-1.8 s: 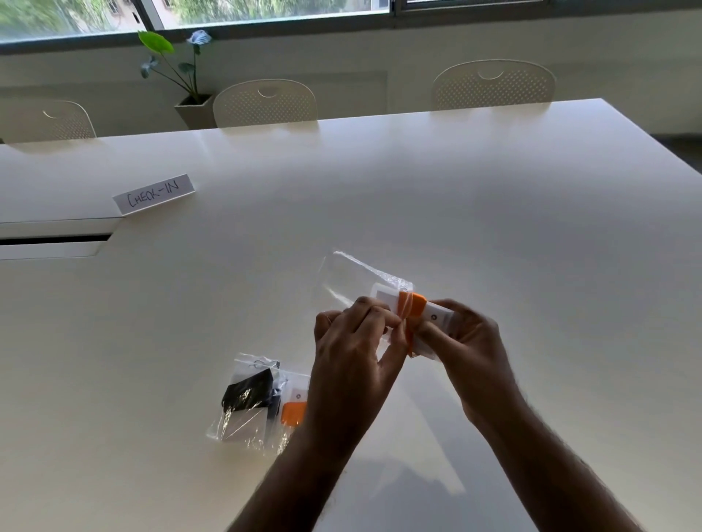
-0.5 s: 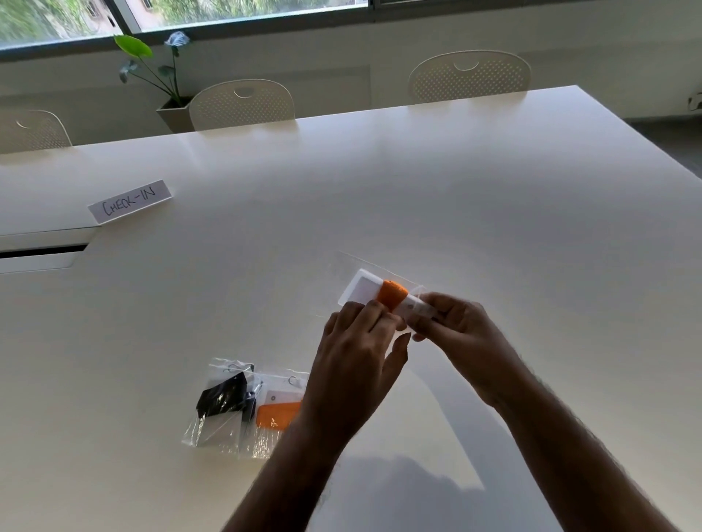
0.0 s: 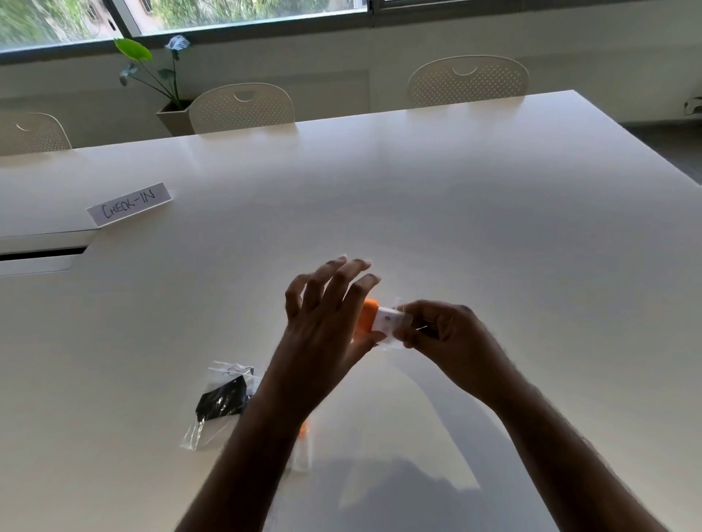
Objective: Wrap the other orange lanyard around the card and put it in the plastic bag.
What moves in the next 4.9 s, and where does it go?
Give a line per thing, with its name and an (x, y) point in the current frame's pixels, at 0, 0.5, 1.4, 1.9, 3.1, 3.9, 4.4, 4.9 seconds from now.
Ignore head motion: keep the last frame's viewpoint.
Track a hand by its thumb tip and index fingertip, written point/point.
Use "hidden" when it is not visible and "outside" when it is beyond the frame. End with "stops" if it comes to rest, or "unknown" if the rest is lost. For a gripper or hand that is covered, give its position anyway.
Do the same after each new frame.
white card wrapped in orange lanyard: (367, 318) (376, 342) (385, 349) (379, 350) (385, 362) (383, 384) (392, 393) (386, 393)
clear plastic bag: (373, 318) (377, 340) (385, 346) (379, 347) (385, 360) (383, 380) (392, 389) (387, 388)
left hand: (383, 329)/(371, 282) (403, 347)/(376, 336) (369, 308)/(370, 314) (348, 307)/(358, 309) (366, 319)/(366, 318) (370, 340)/(372, 339) (375, 351)/(378, 347) (351, 342)/(372, 340)
right hand: (396, 333)/(390, 325) (400, 332)/(392, 334) (415, 312)/(412, 315) (418, 314)/(415, 318) (417, 327)/(415, 331) (408, 342)/(406, 343) (409, 344)/(409, 350) (423, 351)/(417, 356)

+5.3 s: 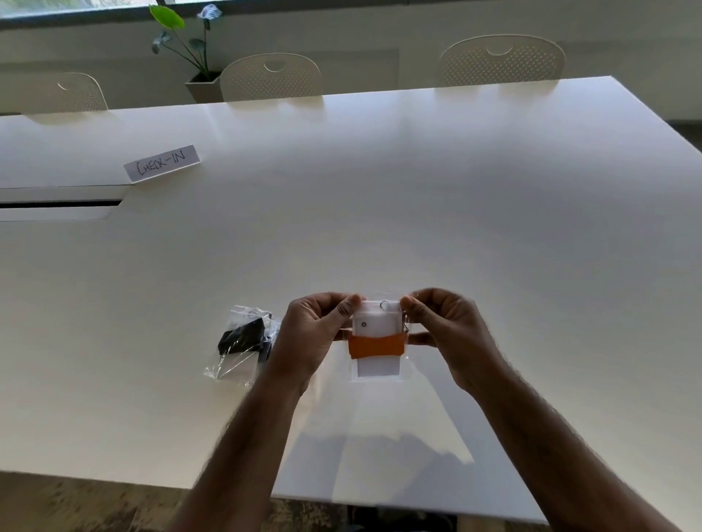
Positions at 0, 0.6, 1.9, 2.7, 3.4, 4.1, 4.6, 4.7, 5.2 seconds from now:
white card wrapped in orange lanyard: (377, 343) (317, 352) (293, 359) (292, 355) (283, 278) (246, 183) (237, 175) stops
clear plastic bag: (377, 340) (317, 349) (295, 357) (294, 353) (284, 275) (246, 181) (238, 173) stops
plastic bag with black lanyard card: (239, 344) (239, 344) (246, 345) (249, 344) (236, 276) (208, 182) (207, 174) stops
left hand: (353, 297)/(363, 301) (293, 306)/(296, 306) (248, 328)/(226, 319) (259, 333)/(251, 324) (242, 263)/(239, 259) (214, 171)/(208, 173) (215, 167)/(209, 172) (216, 165)/(210, 171) (218, 168)/(195, 176)
right hand: (406, 300)/(401, 309) (339, 336)/(343, 317) (294, 354)/(326, 314) (290, 350)/(308, 331) (284, 273)/(293, 247) (244, 174)/(266, 161) (235, 167)/(258, 158) stops

